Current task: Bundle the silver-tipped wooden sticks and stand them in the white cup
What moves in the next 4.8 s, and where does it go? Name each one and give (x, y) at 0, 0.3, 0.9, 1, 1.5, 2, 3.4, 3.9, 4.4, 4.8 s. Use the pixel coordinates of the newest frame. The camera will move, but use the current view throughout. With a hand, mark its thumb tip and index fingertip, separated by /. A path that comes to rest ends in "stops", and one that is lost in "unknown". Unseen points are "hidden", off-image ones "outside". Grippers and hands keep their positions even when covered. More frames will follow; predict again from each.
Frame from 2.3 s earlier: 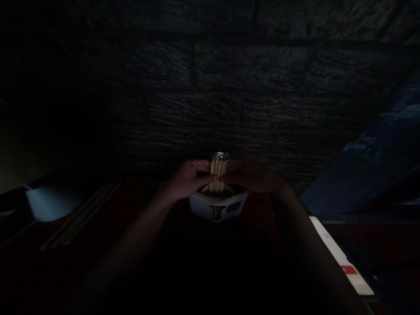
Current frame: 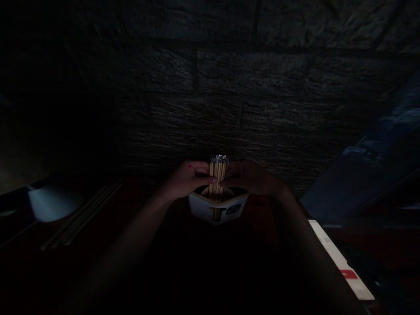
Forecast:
left hand: (219, 179)/(221, 173) (219, 173)/(218, 169) (218, 174)/(219, 170) (218, 175)/(219, 171) (218, 175)/(217, 175) (219, 177)/(218, 175) (219, 175)/(216, 157) (216, 171)/(215, 156) (217, 171)/(216, 156) (218, 173)/(217, 159)
right hand: (222, 185)/(218, 180) (223, 181)/(217, 176) (221, 182)/(216, 177) (220, 182)/(216, 178) (221, 180)/(219, 180) (221, 182)/(220, 181) (222, 177)/(217, 161) (221, 168)/(220, 151) (220, 169)/(219, 155) (220, 171)/(219, 156)

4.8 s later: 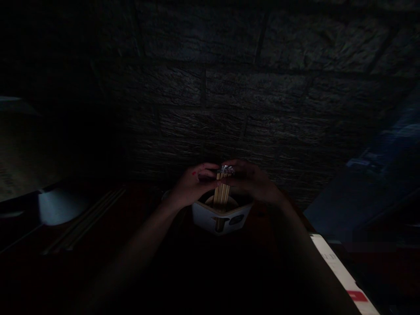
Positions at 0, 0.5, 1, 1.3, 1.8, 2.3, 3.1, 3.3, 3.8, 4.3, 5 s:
right hand: (225, 182)/(223, 167) (224, 179)/(224, 162) (225, 181)/(223, 163) (225, 182)/(223, 165) (225, 184)/(222, 167) (230, 186)/(226, 164) (232, 187)/(226, 169) (232, 186)/(226, 168) (230, 186)/(225, 169) stops

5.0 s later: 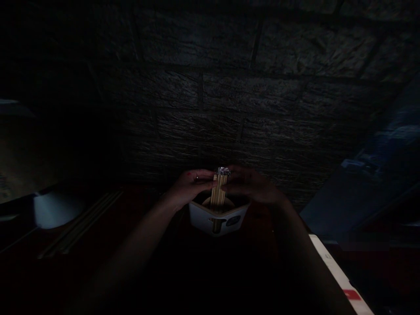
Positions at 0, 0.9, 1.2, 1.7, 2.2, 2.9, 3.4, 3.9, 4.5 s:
right hand: (225, 190)/(220, 174) (222, 191)/(215, 178) (220, 193)/(212, 180) (220, 193)/(213, 181) (220, 194)/(215, 185) (223, 192)/(216, 179) (223, 190)/(216, 179) (223, 187)/(217, 181) (223, 187)/(223, 181)

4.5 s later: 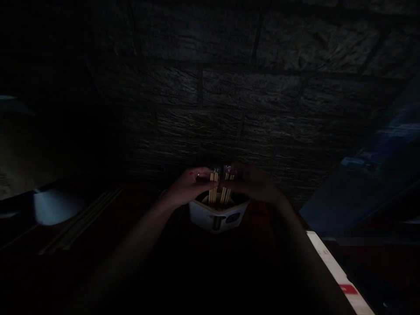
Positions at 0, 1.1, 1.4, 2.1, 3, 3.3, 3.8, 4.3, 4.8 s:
right hand: (223, 185)/(223, 179) (223, 187)/(219, 181) (222, 184)/(222, 183) (225, 192)/(219, 182) stops

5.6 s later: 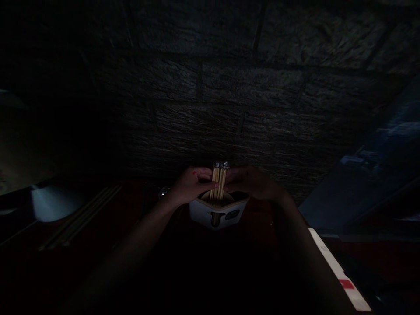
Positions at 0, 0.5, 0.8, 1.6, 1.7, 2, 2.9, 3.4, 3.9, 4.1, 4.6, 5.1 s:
left hand: (220, 184)/(221, 180) (221, 185)/(222, 180) (220, 184)/(222, 177) (220, 185)/(223, 176) (220, 186)/(223, 176) (220, 187)/(222, 177) (221, 182)/(222, 176) (221, 182)/(222, 175) (221, 182)/(222, 176) (221, 182)/(222, 176) (220, 178)/(220, 173) (219, 172)/(216, 161)
right hand: (225, 192)/(218, 185) (223, 189)/(222, 187) (223, 186)/(221, 186) (222, 186)/(222, 186) (222, 187)/(220, 184) (222, 186)/(220, 184) (222, 186)/(223, 186) (222, 187)/(224, 185) (225, 185)/(223, 181) (224, 185)/(223, 181) (225, 184)/(221, 179) (227, 176)/(223, 162)

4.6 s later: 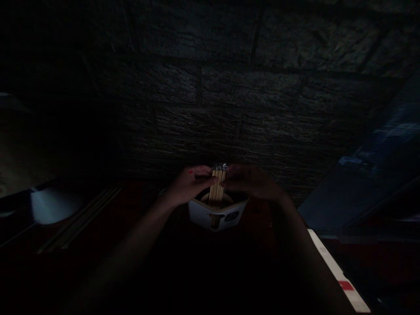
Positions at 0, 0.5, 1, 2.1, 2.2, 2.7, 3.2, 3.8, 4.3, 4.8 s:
left hand: (219, 180)/(219, 175) (218, 174)/(215, 164) (217, 174)/(216, 164) (219, 178)/(218, 168) (218, 178)/(217, 168) (219, 179)/(218, 169) (218, 182)/(217, 169) (221, 182)/(219, 171) (221, 182)/(221, 178) (221, 185)/(223, 179)
right hand: (224, 186)/(220, 181) (226, 179)/(223, 164) (225, 178)/(222, 166) (223, 179)/(221, 167) (223, 179)/(221, 167) (223, 181)/(219, 169) (223, 180)/(221, 168) (227, 184)/(221, 173) (226, 183)/(222, 174) (224, 184)/(221, 179)

